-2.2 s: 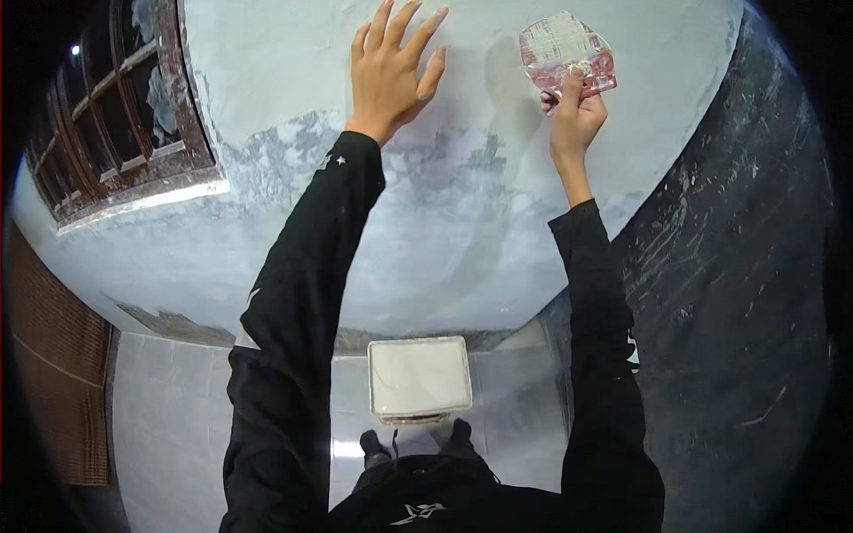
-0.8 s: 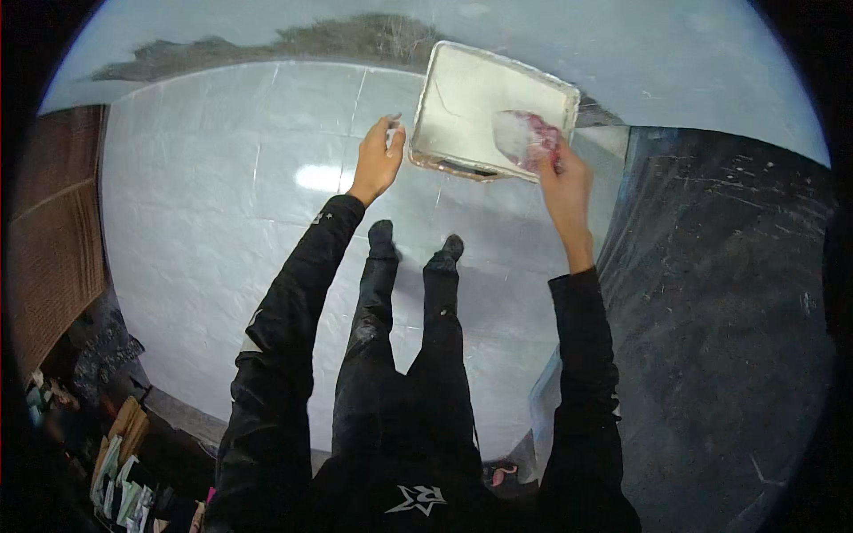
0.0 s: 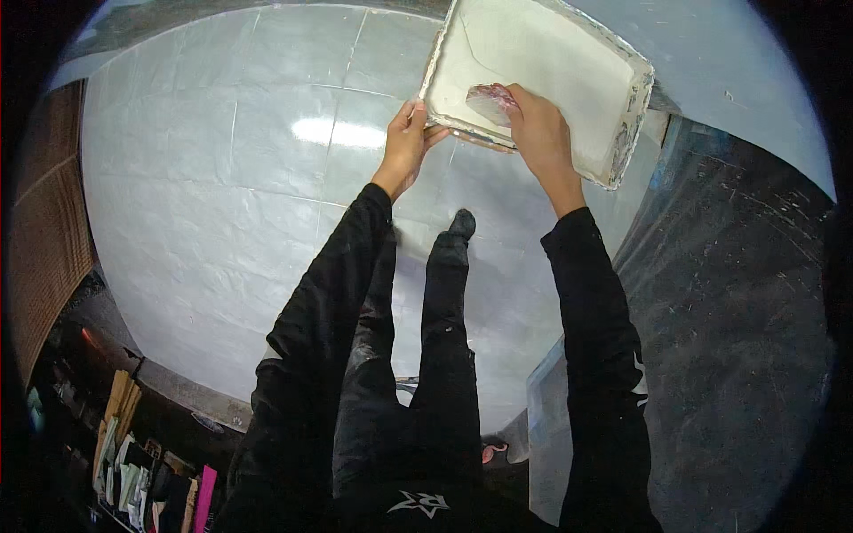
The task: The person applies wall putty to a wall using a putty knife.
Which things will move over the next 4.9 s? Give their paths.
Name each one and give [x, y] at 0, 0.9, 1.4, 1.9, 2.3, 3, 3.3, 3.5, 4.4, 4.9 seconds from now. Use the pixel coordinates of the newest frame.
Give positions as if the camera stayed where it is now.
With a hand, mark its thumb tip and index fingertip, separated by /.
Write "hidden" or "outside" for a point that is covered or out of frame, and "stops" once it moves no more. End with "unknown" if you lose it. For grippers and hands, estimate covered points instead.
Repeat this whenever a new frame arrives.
pink plastic putty scraper: [493, 104] [485, 107] [505, 104] [542, 83] [557, 80] [613, 26] [678, 27] [730, 14] hidden hidden
left hand: [421, 101]/[431, 99] [423, 101]/[432, 97] [422, 104]/[432, 97] [372, 85]/[367, 78] [386, 30]/[388, 7] outside outside unknown
right hand: [509, 105]/[508, 92] [494, 99]/[490, 85] [511, 95]/[500, 82] [560, 82]/[544, 64] [592, 89]/[567, 58] [628, 52]/[622, 29] [689, 48]/[692, 36] [744, 37]/[743, 28] unknown

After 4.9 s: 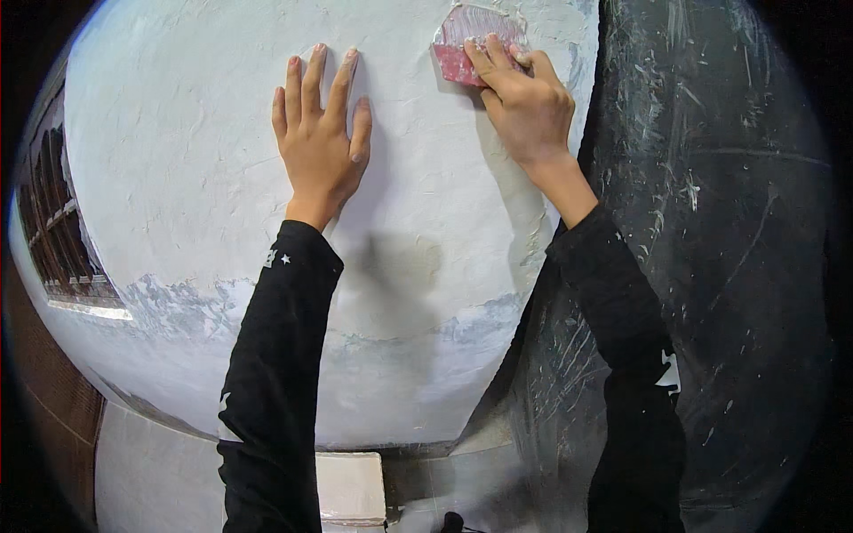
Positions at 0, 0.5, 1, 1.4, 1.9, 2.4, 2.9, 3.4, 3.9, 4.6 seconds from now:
pink plastic putty scraper: [476, 43] [478, 154] [548, 49] [594, 44] [509, 12] [501, 14] [573, 44] [600, 62] [535, 70] [579, 32]
right hand: [485, 85]/[466, 50] [494, 187]/[470, 161] [566, 47]/[578, 24] [605, 43]/[617, 25] [532, 12]/outside [528, 4]/outside [582, 45]/[597, 20] [612, 59]/[630, 41] [555, 66]/[575, 42] [594, 26]/[611, 9]

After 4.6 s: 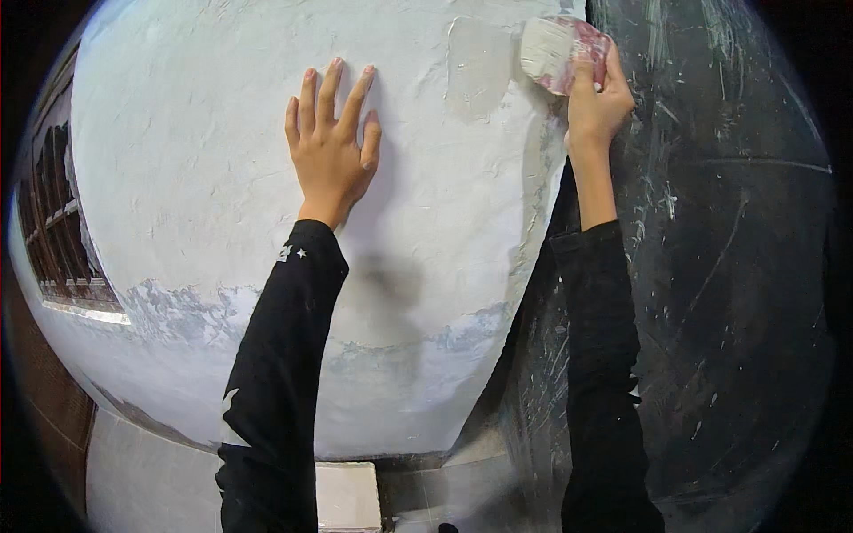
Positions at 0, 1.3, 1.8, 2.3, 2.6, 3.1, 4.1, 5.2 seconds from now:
pink plastic putty scraper: [565, 55] [499, 71] [546, 95] [576, 91] [546, 72] [553, 29] [565, 83] [527, 84]
right hand: [580, 49]/[596, 31] [514, 66]/[531, 39] [563, 97]/[586, 78] [584, 90]/[603, 75] [554, 66]/[574, 50] [563, 28]/[577, 9] [577, 80]/[596, 62] [537, 83]/[558, 65]

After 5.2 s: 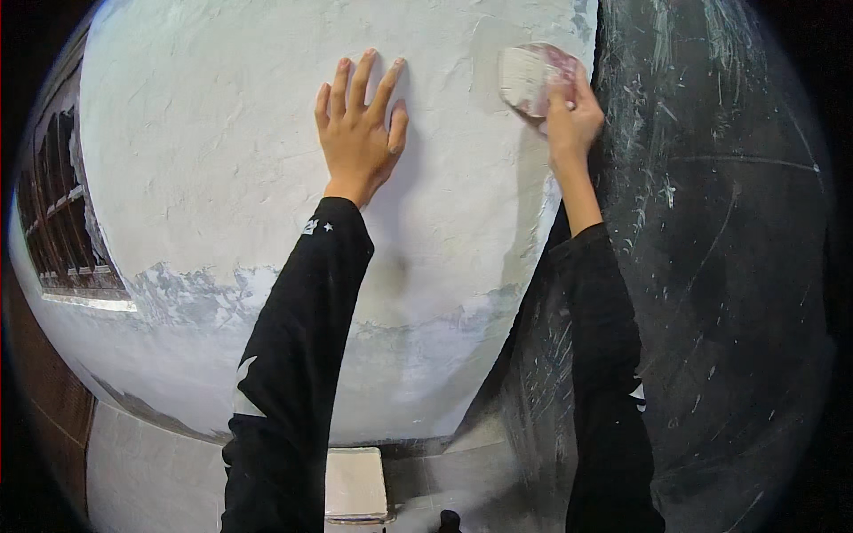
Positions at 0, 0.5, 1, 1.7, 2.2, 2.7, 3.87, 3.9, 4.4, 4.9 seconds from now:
pink plastic putty scraper: [540, 80] [520, 149] [338, 372] [327, 515] [322, 517] [324, 524] [319, 488] [317, 483] [297, 473] [300, 455]
left hand: [397, 105]/[403, 62] [366, 202]/[363, 156] [244, 422]/[228, 395] [296, 529]/[289, 519] [313, 527]/[313, 523] [315, 529]/[315, 524] [286, 515]/[287, 510] [283, 510]/[284, 505] [246, 474]/[245, 460] [243, 462]/[237, 450]
right hand: [549, 80]/[569, 63] [537, 149]/[552, 128] [345, 369]/[350, 348] [333, 514]/[326, 504] [331, 520]/[320, 513] [331, 524]/[320, 518] [320, 486]/[320, 475] [318, 481]/[319, 470] [303, 477]/[300, 467] [305, 464]/[307, 452]

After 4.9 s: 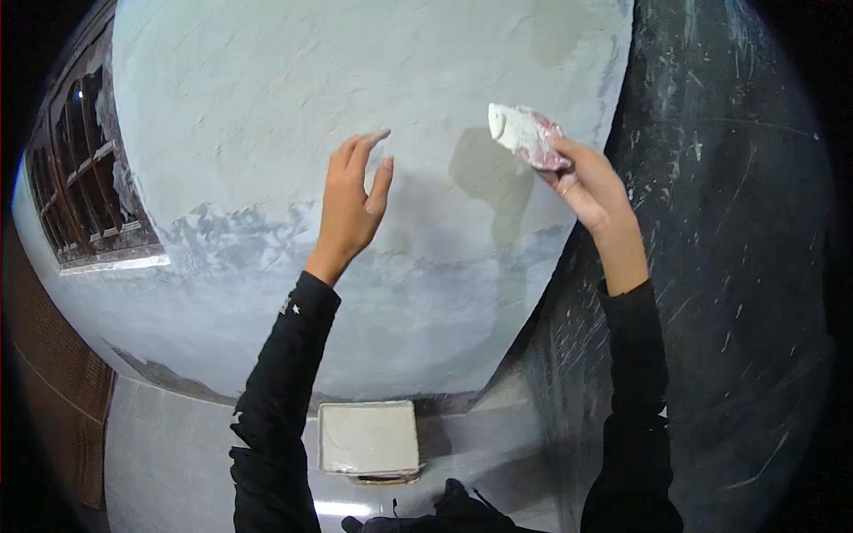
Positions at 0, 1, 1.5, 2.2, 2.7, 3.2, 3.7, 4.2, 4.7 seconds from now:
pink plastic putty scraper: [528, 137] [518, 46] [518, 113] [518, 49] [500, 160] [540, 83] [561, 87] [584, 99] [557, 76]
left hand: [390, 162]/[386, 134] [427, 102]/[428, 62] [427, 105]/[432, 66] [425, 106]/[432, 67] [425, 105]/[433, 66] [426, 106]/[434, 67] [423, 107]/[433, 66] [428, 106]/[437, 67] [434, 106]/[442, 67]
right hand: [550, 136]/[535, 135] [538, 69]/[506, 46] [521, 140]/[501, 117] [532, 65]/[516, 43] [512, 183]/[490, 165] [553, 86]/[566, 71] [572, 91]/[600, 71] [592, 100]/[618, 86] [573, 78]/[596, 58]

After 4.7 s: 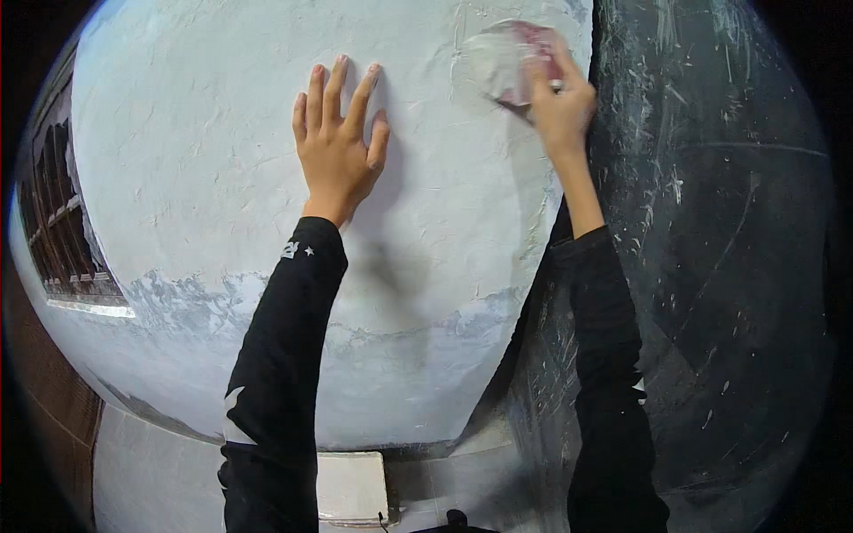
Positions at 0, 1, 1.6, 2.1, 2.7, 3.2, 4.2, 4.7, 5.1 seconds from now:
pink plastic putty scraper: [514, 63] [511, 26] [591, 47] [591, 72] [521, 59] [504, 78] [481, 50] [498, 28] [576, 52]
right hand: [533, 61]/[555, 35] [535, 26]/[544, 11] [592, 46]/[613, 31] [606, 76]/[628, 60] [539, 59]/[561, 37] [521, 79]/[542, 53] [496, 48]/[520, 20] [521, 29]/[535, 7] [585, 49]/[595, 33]

